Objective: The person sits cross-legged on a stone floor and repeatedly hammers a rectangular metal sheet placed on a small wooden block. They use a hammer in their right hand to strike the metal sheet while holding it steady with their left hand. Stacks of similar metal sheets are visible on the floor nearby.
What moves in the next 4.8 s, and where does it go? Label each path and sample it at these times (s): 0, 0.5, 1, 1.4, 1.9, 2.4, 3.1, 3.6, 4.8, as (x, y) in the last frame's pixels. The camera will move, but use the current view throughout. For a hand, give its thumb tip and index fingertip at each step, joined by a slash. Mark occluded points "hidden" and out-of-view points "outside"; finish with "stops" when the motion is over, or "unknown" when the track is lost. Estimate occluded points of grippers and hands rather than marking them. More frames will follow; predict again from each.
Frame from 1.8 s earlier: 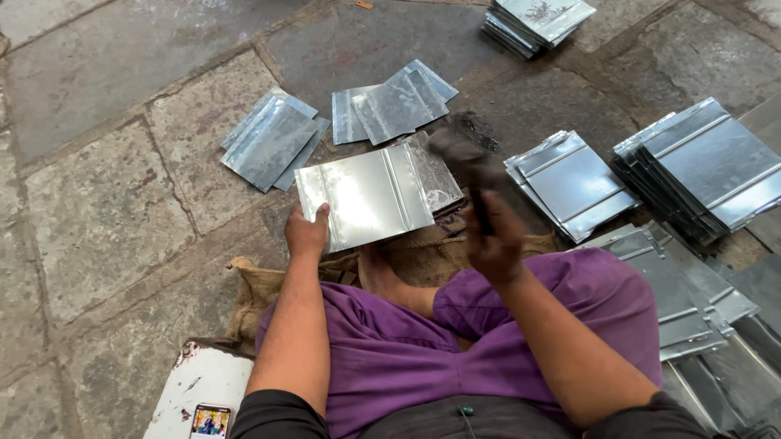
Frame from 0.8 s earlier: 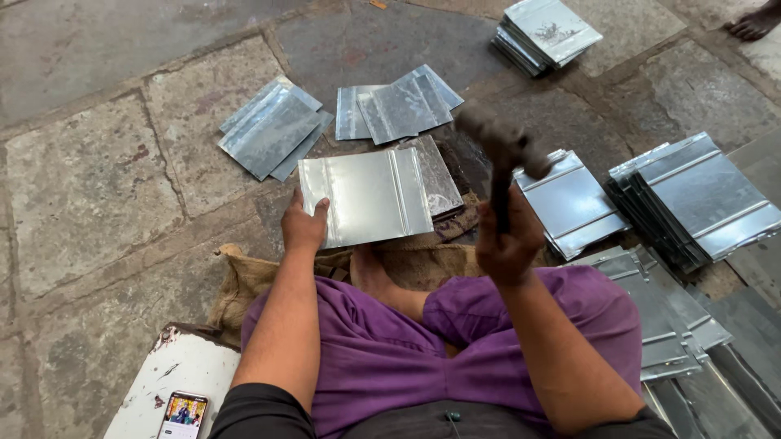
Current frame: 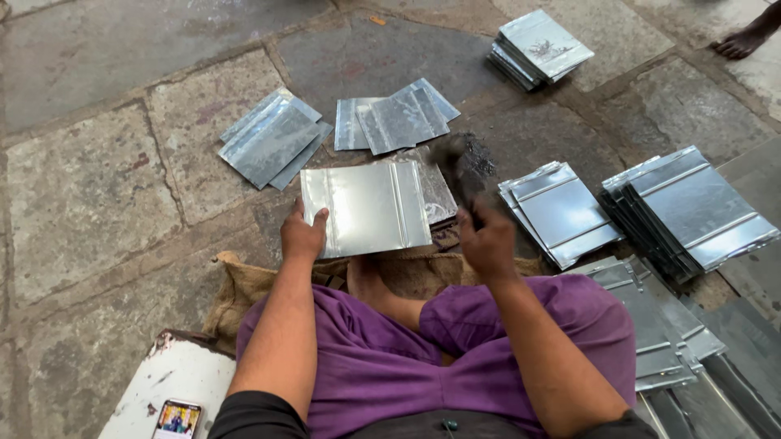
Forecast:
rectangular shiny metal sheet: (365, 209) (367, 213) (369, 213) (370, 211) (367, 214) (367, 216) (367, 218) (356, 202) (353, 175)
hammer: (461, 180) (458, 187) (453, 188) (443, 194) (441, 195) (443, 191) (456, 164) (461, 180) (440, 198)
left hand: (326, 209)/(308, 194) (328, 209)/(304, 193) (329, 212)/(304, 196) (329, 211)/(303, 196) (328, 213)/(301, 198) (326, 215)/(308, 197) (323, 218)/(308, 210) (310, 208)/(296, 210) (321, 191)/(294, 192)
right hand: (462, 210)/(469, 196) (460, 213)/(466, 199) (457, 213)/(463, 199) (455, 213)/(460, 199) (449, 213)/(453, 207) (449, 211)/(452, 204) (455, 194)/(458, 190) (462, 208)/(464, 197) (455, 224)/(455, 217)

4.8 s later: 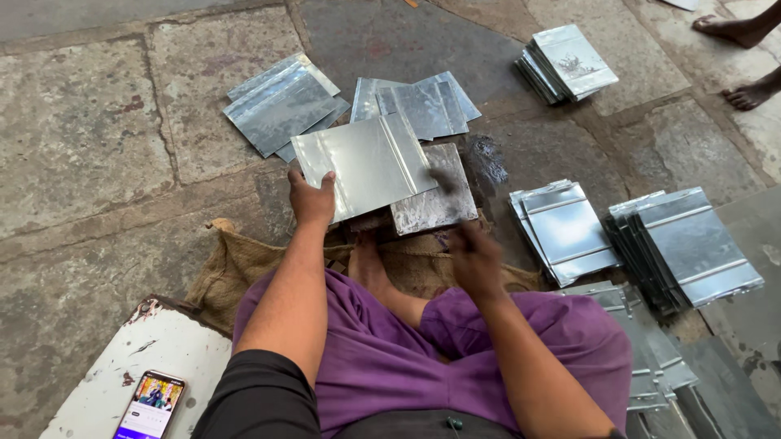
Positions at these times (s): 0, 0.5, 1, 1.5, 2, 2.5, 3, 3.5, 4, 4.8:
rectangular shiny metal sheet: (365, 166) (365, 169) (364, 170) (366, 171) (372, 174) (377, 173) (376, 174) (377, 181) stops
hammer: (459, 205) (682, 257) (693, 186) (543, 137) (458, 198) (483, 207) (676, 288) (695, 156) (502, 159) (678, 157)
left hand: (331, 175)/(301, 171) (331, 175)/(305, 167) (328, 174)/(304, 166) (332, 178)/(310, 172) (334, 174)/(314, 170) (337, 175)/(318, 172) (337, 175)/(320, 172) (338, 180)/(321, 172) stops
right hand: (469, 232)/(470, 226) (581, 244)/(584, 217) (602, 210)/(611, 187) (528, 200)/(524, 196) (467, 231)/(465, 228) (485, 241)/(482, 243) (559, 255)/(560, 227) (606, 216)/(592, 223) (499, 209)/(493, 212) (601, 218)/(603, 205)

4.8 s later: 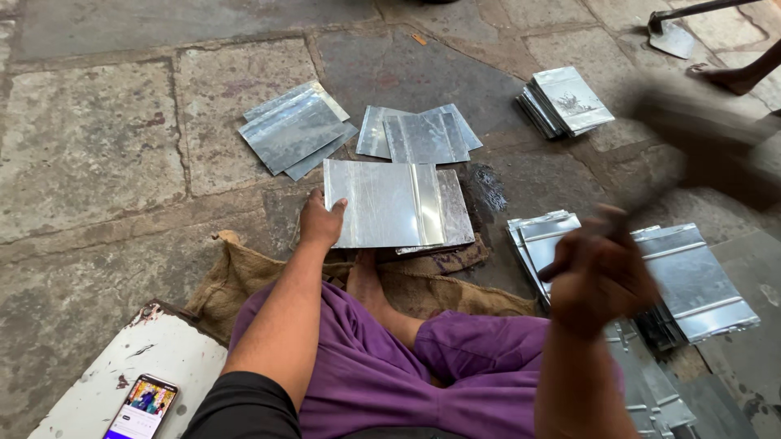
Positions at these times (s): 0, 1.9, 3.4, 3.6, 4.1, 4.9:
rectangular shiny metal sheet: (383, 205) (385, 212) (388, 220) stops
hammer: (665, 189) (589, 149) (615, 292) (443, 214) (532, 230) (453, 208)
left hand: (343, 200)/(328, 195) (343, 206)/(333, 197) (345, 211)/(339, 202) stops
right hand: (593, 244)/(595, 232) (556, 221)/(549, 218) (528, 265)/(525, 250) (456, 244)/(458, 240) (505, 264)/(503, 250) (459, 236)/(462, 241)

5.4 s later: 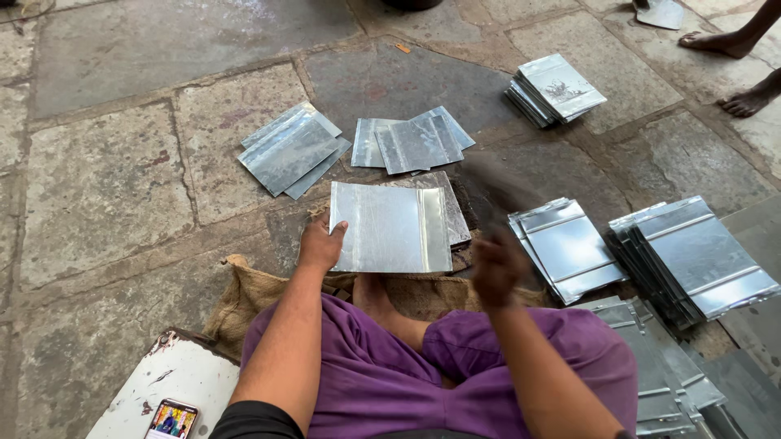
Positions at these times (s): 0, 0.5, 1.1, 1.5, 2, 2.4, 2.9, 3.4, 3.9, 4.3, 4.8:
rectangular shiny metal sheet: (389, 229) (389, 228) (393, 228) (390, 234) (396, 241) (391, 201) (399, 227) (369, 205) stops
hammer: (498, 207) (662, 190) (555, 135) (447, 180) (475, 198) (522, 195) (517, 214) (555, 197) (451, 227) (487, 229) (469, 238)
left hand: (345, 224)/(341, 214) (344, 223)/(342, 214) (347, 222)/(345, 212) (345, 227)/(341, 218) (354, 228)/(342, 225) (354, 215)/(354, 210) (347, 221)/(333, 225) (344, 206)/(307, 212) (349, 203)/(312, 207) stops
right hand: (484, 240)/(482, 241) (551, 219)/(545, 200) (529, 202)/(517, 191) (463, 216)/(462, 216) (486, 224)/(484, 245) (525, 231)/(512, 241) (509, 240)/(503, 245) (530, 245)/(538, 225) (468, 260)/(472, 252) (474, 261)/(472, 254) (463, 262)/(466, 252)

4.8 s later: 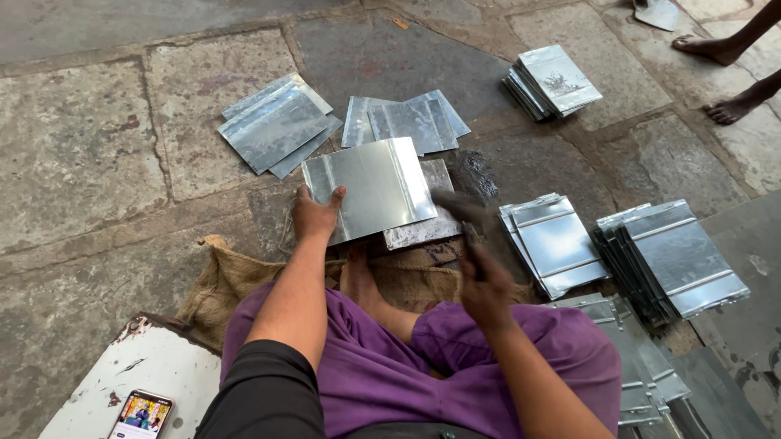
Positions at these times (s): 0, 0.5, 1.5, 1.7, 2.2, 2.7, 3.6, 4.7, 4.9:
rectangular shiny metal sheet: (369, 190) (374, 196) (371, 196) (374, 199) (373, 202) (376, 206) (377, 211) stops
hammer: (470, 232) (581, 256) (581, 199) (499, 231) (619, 257) (652, 205) (438, 236) (482, 215) (489, 187)
left hand: (347, 189)/(304, 188) (350, 193)/(309, 188) (348, 196)/(311, 191) (350, 197)/(304, 188) (348, 202)/(302, 189) (350, 206)/(305, 191) stops
right hand: (463, 255)/(465, 245) (503, 266)/(508, 247) (540, 255)/(546, 230) (485, 259)/(491, 246) (544, 264)/(558, 244) (569, 247)/(566, 238) (460, 256)/(466, 242) (475, 249)/(478, 240) (489, 227)/(491, 221)

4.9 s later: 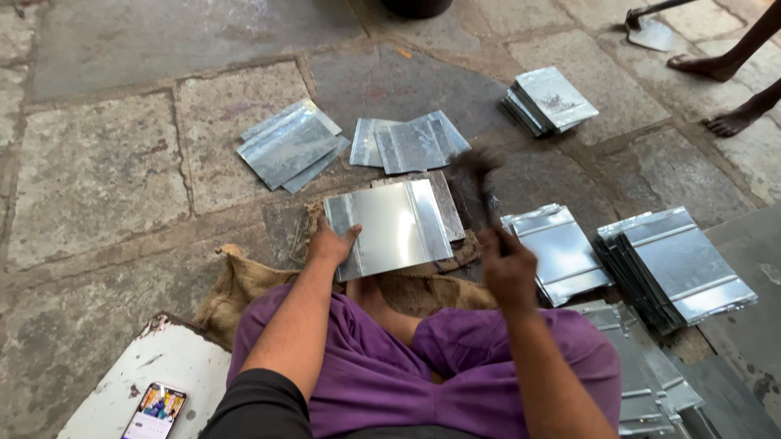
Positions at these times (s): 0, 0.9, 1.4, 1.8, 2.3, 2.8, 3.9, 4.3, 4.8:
rectangular shiny metal sheet: (388, 229) (390, 237) (392, 236) (389, 238) (390, 242) (392, 242) (389, 246) (387, 245) (385, 238)
hammer: (487, 198) (580, 232) (596, 184) (469, 186) (440, 214) (442, 220) (437, 216) (436, 212) (478, 200)
left hand: (361, 226)/(319, 215) (363, 233)/(320, 224) (365, 234)/(320, 223) (363, 235)/(317, 221) (365, 237)/(319, 223) (367, 237)/(320, 224) stops
right hand: (488, 235)/(491, 230) (514, 251)/(519, 233) (543, 235)/(542, 214) (476, 228)/(476, 227) (456, 238)/(459, 236) (463, 242)/(466, 242) (453, 231)/(458, 227) (448, 229)/(452, 227) (469, 233)/(470, 224)

